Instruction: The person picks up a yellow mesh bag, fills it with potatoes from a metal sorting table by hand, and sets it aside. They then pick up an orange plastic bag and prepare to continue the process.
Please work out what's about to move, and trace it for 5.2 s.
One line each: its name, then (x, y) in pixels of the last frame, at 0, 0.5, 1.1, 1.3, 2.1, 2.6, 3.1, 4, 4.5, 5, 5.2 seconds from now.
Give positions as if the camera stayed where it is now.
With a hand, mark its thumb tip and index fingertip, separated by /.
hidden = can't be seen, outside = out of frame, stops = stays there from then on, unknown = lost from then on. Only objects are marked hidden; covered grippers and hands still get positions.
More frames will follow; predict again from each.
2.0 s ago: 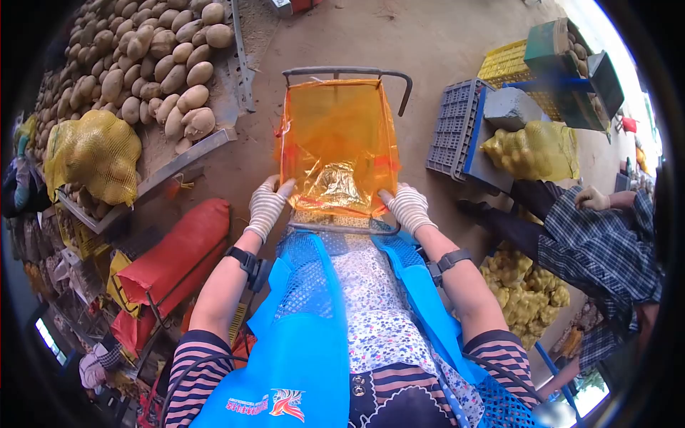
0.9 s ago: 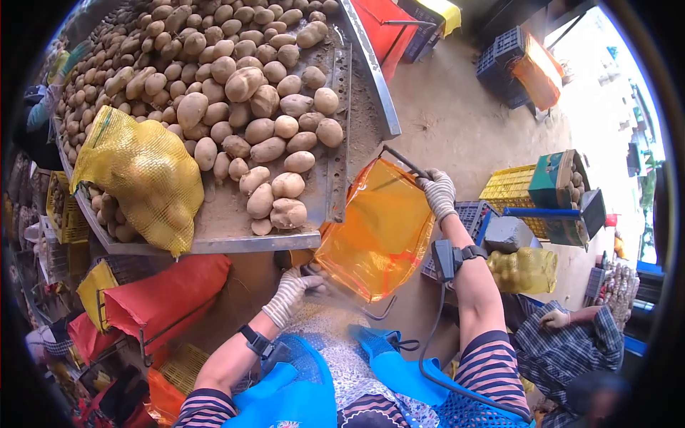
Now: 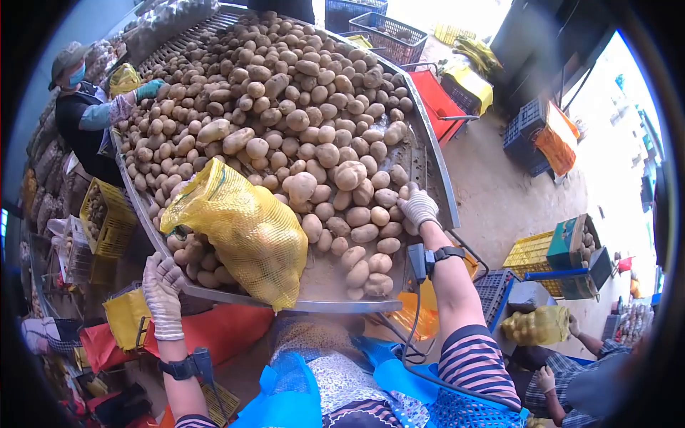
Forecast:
yellow mesh bag: (241, 230) (241, 239) (235, 217) (239, 219) (236, 229) (233, 233) (227, 224) (244, 228) (245, 229) (248, 234) (249, 235)
small oval potato: (408, 193) (166, 163) hidden hidden hidden hidden hidden hidden hidden hidden hidden
smooth oval potato: hidden hidden hidden (316, 130) (290, 145) (247, 148) (194, 216) (202, 232) (201, 231) (202, 237) (201, 237)
long rough potato: (395, 133) (395, 133) (395, 133) (395, 133) (395, 133) (395, 133) (395, 133) (382, 117) (346, 182) (325, 210) (323, 206)
left hand: (153, 258)/(165, 255) (181, 205)/(190, 202) (174, 198)/(194, 190) (179, 199)/(198, 194) (179, 228)/(191, 224) (175, 222)/(192, 215) (161, 228)/(179, 217) (172, 237)/(182, 226) (174, 232)/(187, 218) (177, 240)/(192, 227) (178, 239)/(193, 226)
right hand: (401, 198)/(411, 188) (164, 177)/(174, 150) (303, 136)/(313, 123) (306, 142)/(318, 126) (316, 128)/(288, 142) (266, 132)/(236, 143) (193, 243)/(197, 226) (390, 117)/(391, 114) (373, 170)/(352, 163) (345, 210)/(341, 198) (344, 208)/(338, 202)

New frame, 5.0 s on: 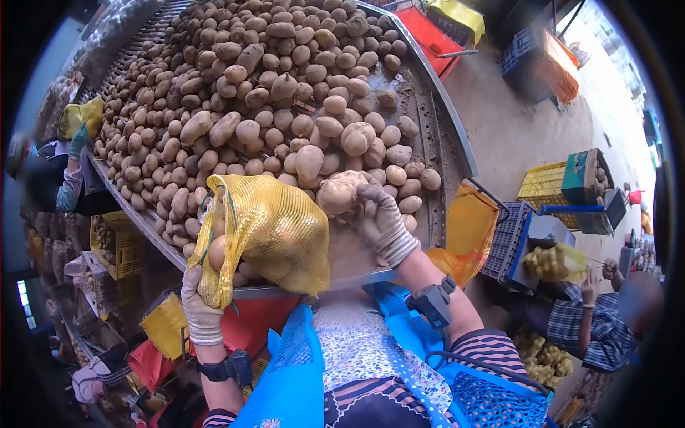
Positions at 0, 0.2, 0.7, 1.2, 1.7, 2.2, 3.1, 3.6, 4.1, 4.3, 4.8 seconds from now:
yellow mesh bag: (264, 233) (265, 234) (265, 234) (258, 236) (251, 232) (248, 231) (251, 239) (252, 242) (258, 245) (259, 245) (242, 242)
long rough potato: (341, 193) (338, 189) (349, 186) (318, 192) (339, 236) stops
large knobbly potato: (358, 138) (358, 138) (358, 138) (358, 138) (358, 138) (382, 101) (398, 112) (398, 112) (398, 112) (398, 112) hidden
plump brown potato: hidden hidden hidden hidden hidden hidden (367, 157) (327, 190) (340, 195) (346, 192) (283, 151)
left hand: (195, 266)/(205, 244) (195, 266)/(205, 243) (194, 265)/(206, 242) (186, 264)/(200, 241) (178, 260)/(192, 239) (175, 263)/(188, 242) (178, 272)/(194, 258) (183, 283)/(197, 270) (188, 284)/(200, 270) (191, 285)/(203, 271) (185, 282)/(199, 265)
right hand: (363, 188)/(354, 172) (362, 187)/(352, 177) (374, 178)/(357, 181) (338, 179)/(329, 176) (357, 190)/(355, 171) (351, 168)/(352, 154) (351, 179)/(357, 156) (332, 192)/(333, 174) (358, 182)/(332, 188) (368, 180)/(340, 189) (288, 164)/(276, 151)

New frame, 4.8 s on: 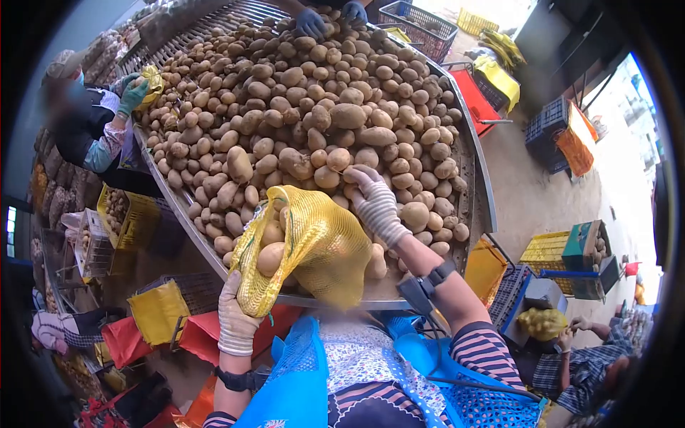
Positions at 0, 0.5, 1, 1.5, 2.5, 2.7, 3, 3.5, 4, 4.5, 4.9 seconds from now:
yellow mesh bag: (302, 246) (282, 236) (281, 240) (269, 255) (260, 241) (271, 240) (282, 235) (285, 242) (285, 249) (288, 259) (303, 260)
smooth oval potato: (272, 259) (265, 251) (265, 251) (262, 255) (264, 242) (276, 235) (281, 233) (292, 245) (292, 239) (336, 259) (357, 233)
rounded brown potato: hidden hidden (333, 158) (272, 196) (245, 226) (254, 227) (267, 216) (272, 227) hidden hidden hidden
left hand: (232, 270)/(249, 257) (218, 253)/(237, 239) (214, 250)/(236, 237) (213, 255)/(239, 237) (209, 247)/(228, 234) (228, 258)/(243, 245) (234, 237)/(253, 227) (219, 226)/(244, 212) (248, 234)/(265, 224) (249, 253)/(275, 241) (255, 250)/(284, 237)
right hand: (358, 188)/(351, 174) (324, 167)/(323, 162) (327, 165)/(329, 148) (288, 178)/(275, 180) (326, 257)/(327, 248) (340, 271)/(340, 259) (357, 279)/(355, 262) (354, 313)/(358, 297) (310, 249)/(300, 230) (358, 280)/(350, 237) (372, 220)/(355, 226)

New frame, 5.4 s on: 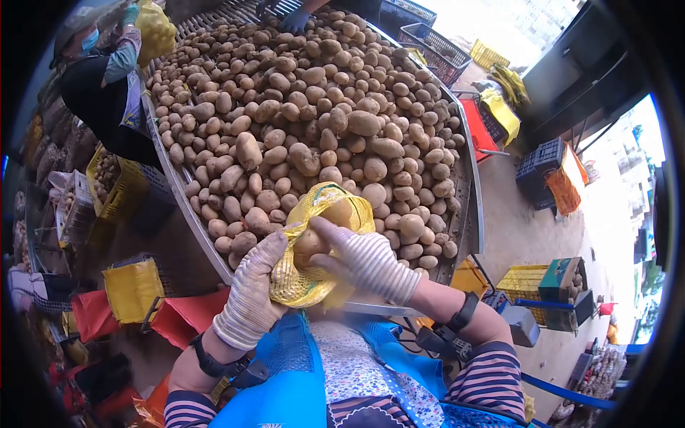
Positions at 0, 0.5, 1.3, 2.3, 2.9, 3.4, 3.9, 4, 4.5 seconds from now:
yellow mesh bag: (319, 244) (299, 248) (320, 250) (309, 244) (316, 248) (325, 254) (326, 253) (327, 253) (312, 247)
round blemished potato: hidden (343, 166) (396, 186) (378, 166) hidden hidden hidden hidden hidden
oblong pale potato: hidden hidden hidden (371, 196) (398, 202) (424, 233) (430, 240) (430, 241) (377, 180)
left hand: (274, 238)/(300, 229) (247, 309)/(261, 298) (243, 292)/(256, 278) (235, 280)/(249, 275) (236, 284)/(247, 273) (247, 287)/(255, 275) (251, 287)/(258, 275) (252, 287)/(260, 275) (264, 298)/(273, 285)
right hand: (325, 261)/(327, 224) (330, 179)/(337, 163) (426, 183)/(388, 188) (371, 172)/(388, 157) (417, 198)/(389, 197) (442, 234)/(423, 225) (459, 236)/(427, 228) (457, 235)/(426, 230) (369, 193)/(371, 184)

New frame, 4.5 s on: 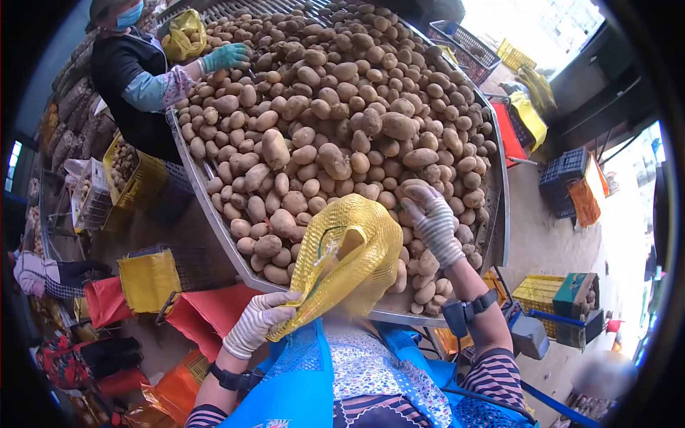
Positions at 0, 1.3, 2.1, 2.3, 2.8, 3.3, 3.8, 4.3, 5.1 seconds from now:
yellow mesh bag: (342, 260) (284, 229) (308, 254) (307, 259) (281, 220) (279, 204) (293, 213) (323, 245) (318, 232)
large oblong potato: hidden (256, 143) (321, 165) (302, 226) hidden hidden hidden hidden hidden
oval tan potato: hidden hidden hidden hidden (249, 107) (267, 112) (287, 124) (337, 180) hidden
left hand: (290, 311)/(299, 297) (254, 240)/(269, 239) (245, 228)/(274, 220) (252, 225)/(272, 216) (251, 224)/(263, 223) (254, 200)/(274, 205) (260, 198)/(274, 201) (266, 210)/(289, 203) (295, 276)/(313, 271)
right hand: (404, 205)/(407, 195) (258, 155)/(252, 142) (316, 181)/(314, 148) (299, 238)/(293, 203) (250, 135)/(258, 125) (271, 97)/(266, 110) (306, 100)/(285, 106) (359, 168)/(331, 171) (336, 164)/(346, 165)

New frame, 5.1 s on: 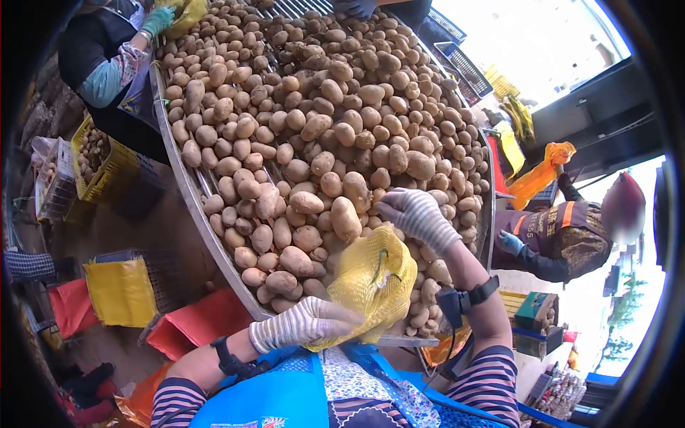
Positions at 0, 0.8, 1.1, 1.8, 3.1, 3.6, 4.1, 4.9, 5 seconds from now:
yellow mesh bag: (366, 287) (358, 281) (354, 290) (374, 304) (403, 290) (395, 300) (372, 310) (379, 307) (381, 307)
large dusty potato: (295, 261) (295, 261) (292, 262) (428, 269) (392, 300) (374, 289) (372, 262) (349, 280) (357, 278)
left hand: (348, 332)/(360, 324) (351, 345)/(366, 339) (353, 347)/(366, 343) (310, 309)/(317, 294) (398, 330)/(391, 286) (356, 282)/(374, 282) (308, 279)/(305, 251) (336, 301)/(335, 277) (331, 296)/(335, 276)
right hand: (377, 213)/(384, 212) (295, 199)/(287, 192) (302, 264)/(282, 261) (460, 265)/(432, 255) (439, 298)/(409, 286) (424, 287)/(397, 271) (415, 270)/(378, 243) (359, 283)/(349, 269) (381, 273)/(379, 251)

